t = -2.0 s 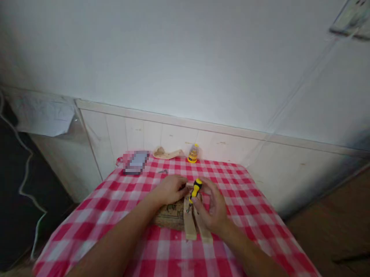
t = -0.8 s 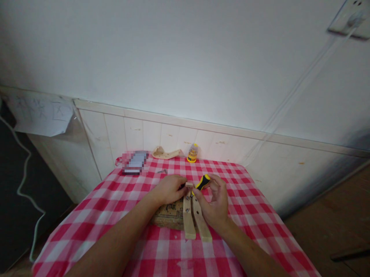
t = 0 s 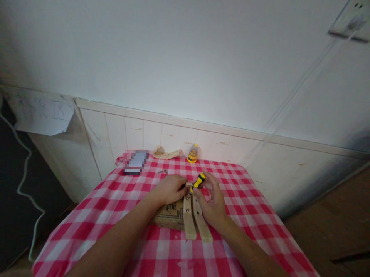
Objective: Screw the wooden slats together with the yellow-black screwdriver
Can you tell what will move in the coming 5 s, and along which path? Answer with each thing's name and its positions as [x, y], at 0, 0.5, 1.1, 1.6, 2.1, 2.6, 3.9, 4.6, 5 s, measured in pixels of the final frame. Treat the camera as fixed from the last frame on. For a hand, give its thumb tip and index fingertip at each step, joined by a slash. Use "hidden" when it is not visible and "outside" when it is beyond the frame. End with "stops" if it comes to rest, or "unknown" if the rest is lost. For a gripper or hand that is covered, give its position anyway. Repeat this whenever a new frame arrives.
yellow-black screwdriver: [198, 182] [197, 182] [202, 184] [198, 189] [198, 191] [198, 191] [197, 190] [199, 182] [198, 182]
right hand: [197, 187]/[202, 171] [196, 187]/[201, 172] [200, 188]/[208, 173] [198, 192]/[204, 176] [198, 195]/[204, 176] [199, 195]/[204, 177] [196, 195]/[201, 178] [198, 186]/[205, 172] [197, 187]/[203, 171]

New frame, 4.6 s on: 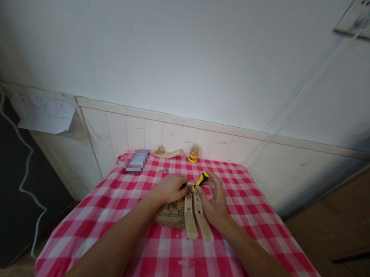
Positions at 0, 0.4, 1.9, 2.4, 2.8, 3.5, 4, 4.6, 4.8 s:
yellow-black screwdriver: [200, 182] [199, 181] [201, 188] [199, 190] [199, 190] [203, 182] stops
right hand: [199, 186]/[207, 171] [198, 186]/[204, 171] [198, 192]/[206, 176] [198, 195]/[203, 178] [197, 194]/[203, 177] [201, 186]/[209, 172] [200, 187]/[205, 171] [197, 185]/[203, 171] [197, 186]/[204, 171]

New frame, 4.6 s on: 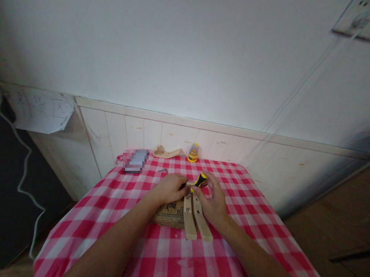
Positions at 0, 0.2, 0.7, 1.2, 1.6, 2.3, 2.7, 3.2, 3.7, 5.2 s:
yellow-black screwdriver: [199, 182] [199, 182] [201, 188] [199, 190] [198, 191] [198, 193] [197, 192] [198, 191] [202, 182] [198, 182]
right hand: [196, 185]/[202, 171] [196, 185]/[203, 171] [199, 192]/[207, 176] [199, 195]/[203, 176] [200, 196]/[202, 176] [200, 197]/[199, 177] [199, 196]/[199, 178] [196, 193]/[198, 177] [200, 183]/[207, 171] [196, 186]/[200, 171]

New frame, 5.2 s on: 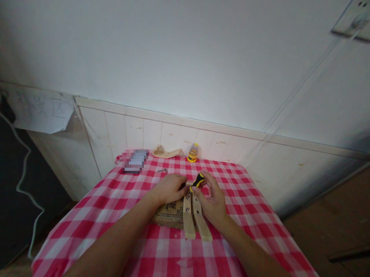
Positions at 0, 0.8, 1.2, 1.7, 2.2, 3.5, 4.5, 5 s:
right hand: [196, 186]/[200, 171] [196, 192]/[204, 175] [196, 194]/[202, 177] [195, 194]/[200, 177] [193, 193]/[200, 176] [196, 185]/[204, 171] [199, 188]/[210, 174] [198, 193]/[205, 176]

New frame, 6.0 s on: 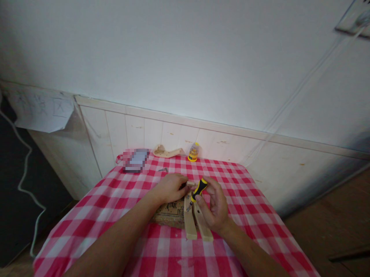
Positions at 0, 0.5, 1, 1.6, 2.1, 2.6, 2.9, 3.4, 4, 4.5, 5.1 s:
yellow-black screwdriver: [198, 190] [197, 191] [197, 190] [198, 190] [202, 181] stops
right hand: [199, 195]/[203, 177] [200, 194]/[200, 179] [197, 194]/[200, 177] [195, 194]/[201, 178] [199, 184]/[208, 171] [198, 184]/[204, 169] [198, 185]/[202, 168] [196, 185]/[200, 170] [196, 185]/[202, 172] [197, 186]/[203, 171] [199, 185]/[204, 169]

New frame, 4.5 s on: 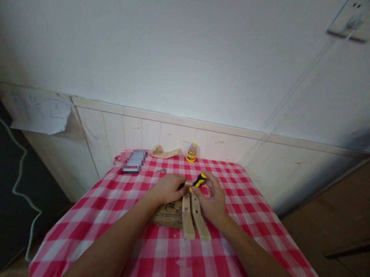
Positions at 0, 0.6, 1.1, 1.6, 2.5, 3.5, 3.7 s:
left hand: [186, 187]/[181, 189] [186, 187]/[182, 189] [186, 187]/[182, 189] [187, 187]/[182, 189] [187, 187]/[182, 189] [167, 209]/[168, 184] [160, 224]/[172, 185]
right hand: [195, 186]/[200, 171] [197, 185]/[202, 169] [197, 185]/[202, 170] [197, 186]/[204, 172] [197, 193]/[202, 174] [203, 183]/[211, 168] [203, 182]/[210, 168]

